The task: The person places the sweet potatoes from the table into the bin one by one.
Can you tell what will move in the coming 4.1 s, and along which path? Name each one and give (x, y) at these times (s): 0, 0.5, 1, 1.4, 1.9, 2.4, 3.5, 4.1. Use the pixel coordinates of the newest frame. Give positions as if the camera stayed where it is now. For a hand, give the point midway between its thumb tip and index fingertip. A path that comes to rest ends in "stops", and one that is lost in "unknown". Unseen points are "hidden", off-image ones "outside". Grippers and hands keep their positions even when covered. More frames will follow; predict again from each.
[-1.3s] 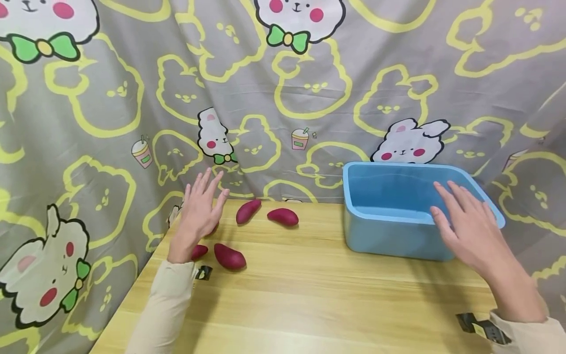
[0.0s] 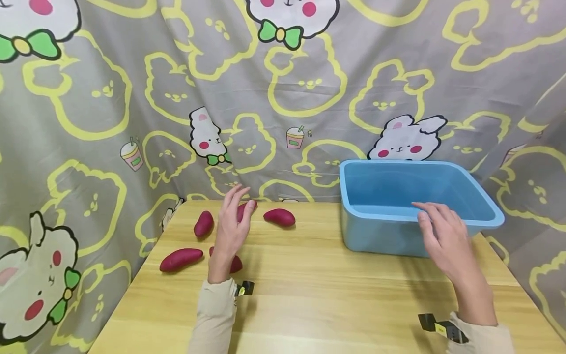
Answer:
left hand: (251, 196) (251, 202) (248, 216) (244, 228) (241, 238) (239, 250) (233, 266) (237, 262)
right hand: (419, 212) (409, 218) stops

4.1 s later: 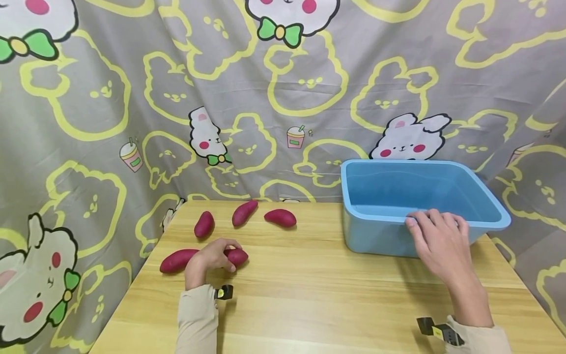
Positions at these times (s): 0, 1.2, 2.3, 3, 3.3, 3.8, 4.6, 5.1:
purple sweet potato: (233, 258) (238, 249) (242, 233) (240, 222) (239, 219) (237, 214) (234, 212) (236, 209)
left hand: (237, 263) (244, 250) (247, 232) (245, 221) (244, 217) (242, 211) (239, 209) (240, 206)

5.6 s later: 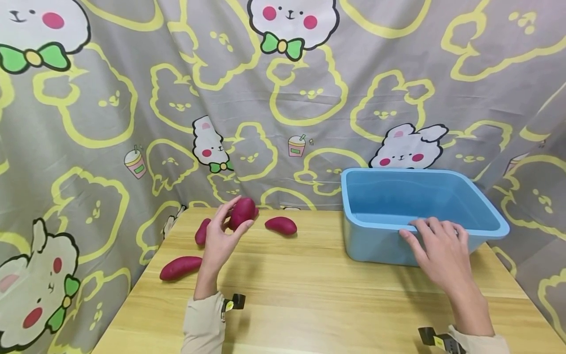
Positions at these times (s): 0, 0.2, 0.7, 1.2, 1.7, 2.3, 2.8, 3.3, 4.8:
purple sweet potato: (242, 213) (244, 213) (248, 214) (251, 214) (258, 215) (270, 218) (276, 219) (282, 222) (307, 225)
left hand: (246, 210) (248, 210) (253, 211) (257, 212) (265, 213) (277, 216) (284, 218) (290, 221) (315, 226)

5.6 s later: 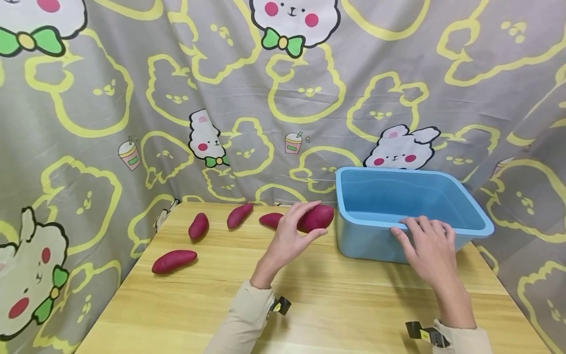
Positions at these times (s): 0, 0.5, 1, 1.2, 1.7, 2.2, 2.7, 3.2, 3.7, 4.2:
purple sweet potato: (317, 218) (322, 214) (325, 207) (327, 207) (338, 206) (351, 206) (362, 203) (361, 211) hidden hidden
left hand: (325, 218) (329, 210) (331, 201) (332, 200) (345, 202) (357, 204) (365, 202) (366, 205) (373, 212) (362, 212)

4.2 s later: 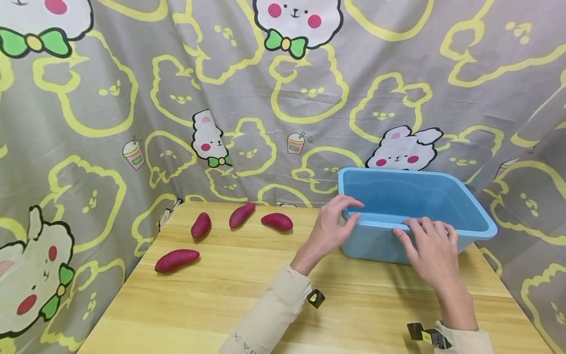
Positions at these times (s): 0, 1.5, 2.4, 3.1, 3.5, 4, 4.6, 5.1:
left hand: (364, 212) (325, 215) (304, 213) (292, 215) (288, 216) (290, 220) (287, 225) (286, 225)

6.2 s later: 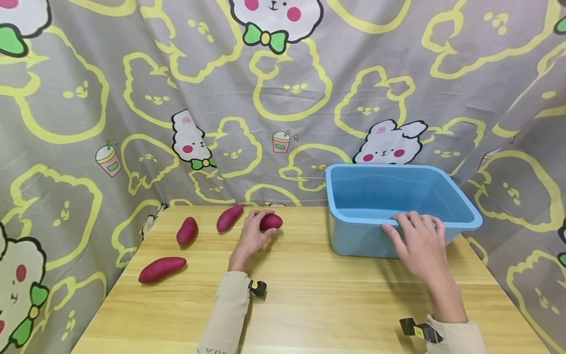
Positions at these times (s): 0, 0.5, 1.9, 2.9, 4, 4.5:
purple sweet potato: (269, 221) (267, 217) (264, 211) (264, 209) (266, 207) (268, 205)
left hand: (275, 222) (272, 217) (272, 209) (271, 206) (274, 203) (275, 202)

